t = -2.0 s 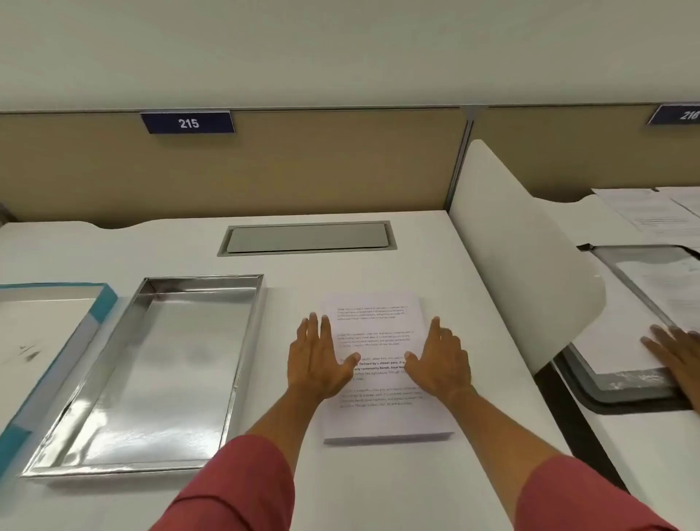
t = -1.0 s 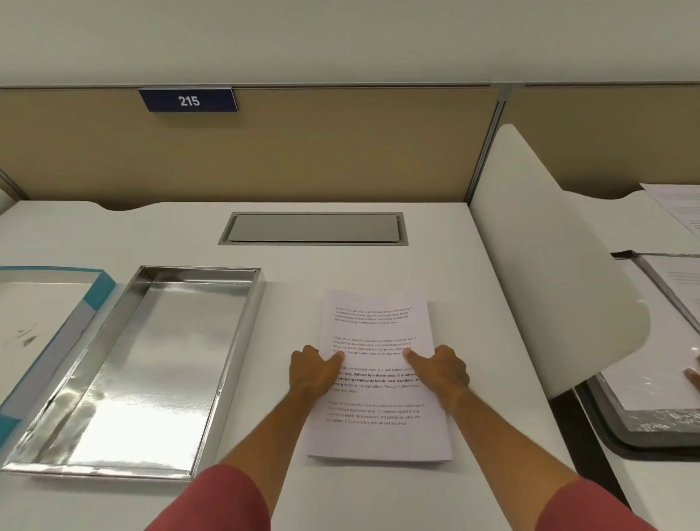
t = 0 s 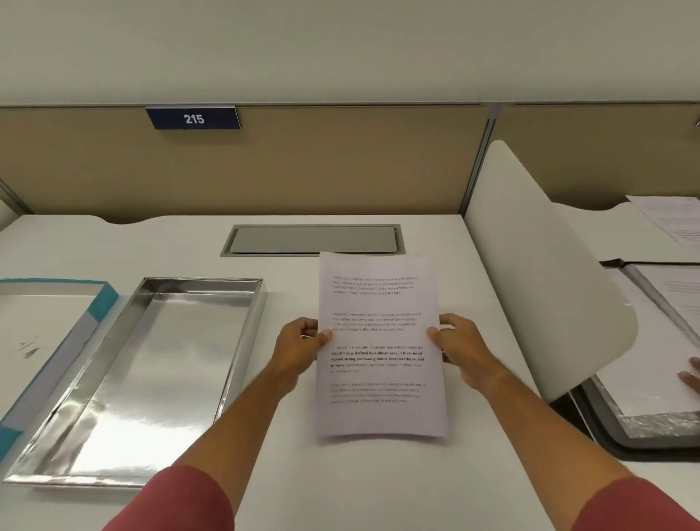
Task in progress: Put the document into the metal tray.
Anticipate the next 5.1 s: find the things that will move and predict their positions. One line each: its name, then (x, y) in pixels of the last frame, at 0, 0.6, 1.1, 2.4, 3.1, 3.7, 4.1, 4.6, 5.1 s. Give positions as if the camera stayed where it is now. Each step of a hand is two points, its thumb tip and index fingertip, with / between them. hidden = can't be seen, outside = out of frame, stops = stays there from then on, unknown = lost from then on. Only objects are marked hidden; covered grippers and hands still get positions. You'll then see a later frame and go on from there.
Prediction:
stack of printed white paper: (380, 343) (379, 313) (381, 311) (382, 317) (272, 356) (124, 406) (135, 382) (143, 366) (144, 368)
left hand: (328, 332)/(325, 331) (320, 310)/(317, 302) (319, 307)/(315, 299) (318, 308)/(312, 301) (191, 333)/(194, 326) (66, 367)/(63, 366) (87, 349)/(76, 353) (104, 335)/(94, 340) (124, 337)/(112, 341)
right hand: (431, 329)/(426, 324) (435, 310)/(435, 301) (440, 310)/(439, 297) (439, 305)/(437, 299) (341, 316)/(335, 314) (212, 362)/(211, 367) (211, 349)/(212, 347) (203, 340)/(213, 342) (211, 341)/(208, 342)

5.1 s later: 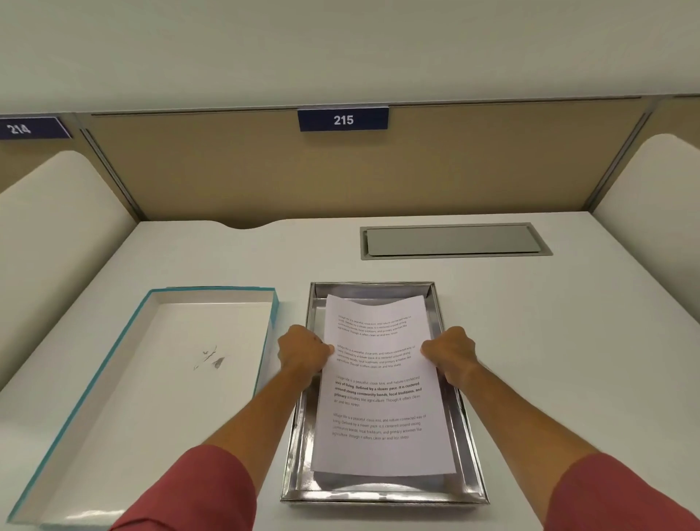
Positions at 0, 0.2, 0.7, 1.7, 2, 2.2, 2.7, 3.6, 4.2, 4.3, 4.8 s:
left hand: (338, 346)/(326, 350) (338, 349)/(326, 351) (331, 356)/(324, 348) (352, 477)/(336, 387) (349, 472)/(333, 387) (349, 470)/(331, 387) (356, 474)/(331, 385) (333, 319)/(326, 340) (315, 314)/(330, 334) (314, 315)/(329, 332) (363, 364)/(335, 322)
right hand: (430, 348)/(436, 350) (430, 349)/(435, 349) (427, 355)/(430, 348) (417, 475)/(424, 390) (416, 474)/(423, 390) (415, 474)/(423, 389) (415, 473)/(425, 387) (410, 362)/(410, 365) (414, 362)/(413, 362) (414, 361)/(413, 360) (381, 361)/(405, 317)

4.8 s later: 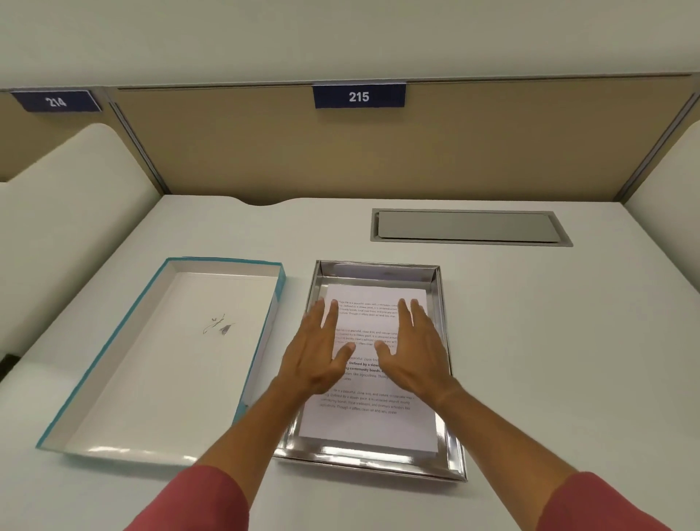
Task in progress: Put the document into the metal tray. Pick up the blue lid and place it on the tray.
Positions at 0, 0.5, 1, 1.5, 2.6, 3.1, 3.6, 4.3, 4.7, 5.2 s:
blue box lid with white panel: (184, 348) (184, 348) (184, 348) (184, 348) (198, 275) (239, 212) (305, 268) (372, 317) (377, 337) (375, 345)
left hand: (356, 339)/(333, 297) (337, 347)/(303, 297) (278, 353)/(248, 302) (258, 367)/(251, 335) (164, 220)/(163, 225) (95, 182)/(126, 185) (191, 256)/(197, 252) (287, 297)/(281, 304) (298, 323)/(289, 327) (300, 328)/(290, 333)
right hand: (374, 338)/(402, 297) (342, 342)/(367, 288) (284, 349)/(317, 294) (268, 354)/(307, 302) (281, 322)/(320, 280) (338, 270)/(337, 277) (382, 281)/(375, 290) (453, 306)/(453, 315) (455, 322)/(458, 329) (449, 334)/(453, 340)

